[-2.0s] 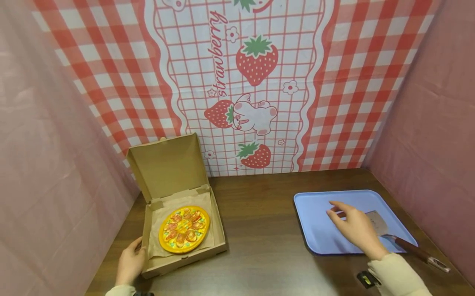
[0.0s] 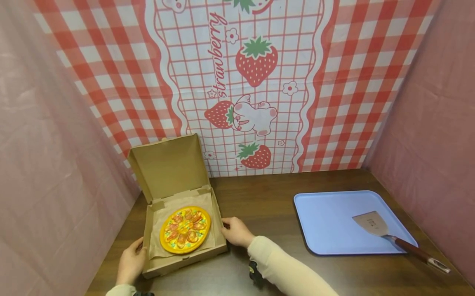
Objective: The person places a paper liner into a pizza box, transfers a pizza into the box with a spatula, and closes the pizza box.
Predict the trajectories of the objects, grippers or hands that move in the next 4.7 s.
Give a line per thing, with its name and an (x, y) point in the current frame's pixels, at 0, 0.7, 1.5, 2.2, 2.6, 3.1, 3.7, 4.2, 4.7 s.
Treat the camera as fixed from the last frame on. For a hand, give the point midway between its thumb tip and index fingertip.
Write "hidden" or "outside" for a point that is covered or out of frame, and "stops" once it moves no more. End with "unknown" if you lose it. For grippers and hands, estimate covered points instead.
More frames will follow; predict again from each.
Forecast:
cardboard pizza box: (180, 208) (190, 208) (217, 206) (239, 206) (249, 206) stops
left hand: (150, 240) (160, 239) (187, 236) (208, 234) (218, 234) (220, 234) (213, 200) (217, 180) (223, 177)
right hand: (226, 224) (236, 227) (262, 230) (284, 235) (294, 238) (297, 237) (300, 195) (290, 172) (284, 171)

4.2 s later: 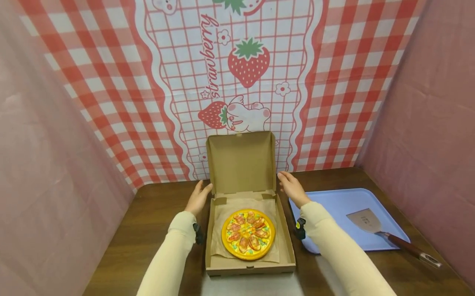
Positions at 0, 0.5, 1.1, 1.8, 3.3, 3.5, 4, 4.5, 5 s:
cardboard pizza box: (246, 207) (246, 207) (246, 207) (246, 211) (252, 225) (253, 233) (253, 238) stops
left hand: (212, 182) (218, 179) (216, 176) (212, 181) (211, 193) (211, 198) (213, 204) (214, 213) (213, 216)
right hand: (284, 172) (279, 171) (282, 172) (284, 177) (290, 190) (290, 194) (291, 199) (298, 204) (299, 207)

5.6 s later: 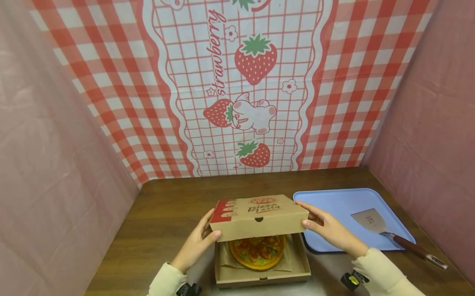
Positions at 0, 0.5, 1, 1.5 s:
left hand: (222, 218) (225, 230) (227, 236) unknown
right hand: (302, 209) (302, 227) (299, 237) unknown

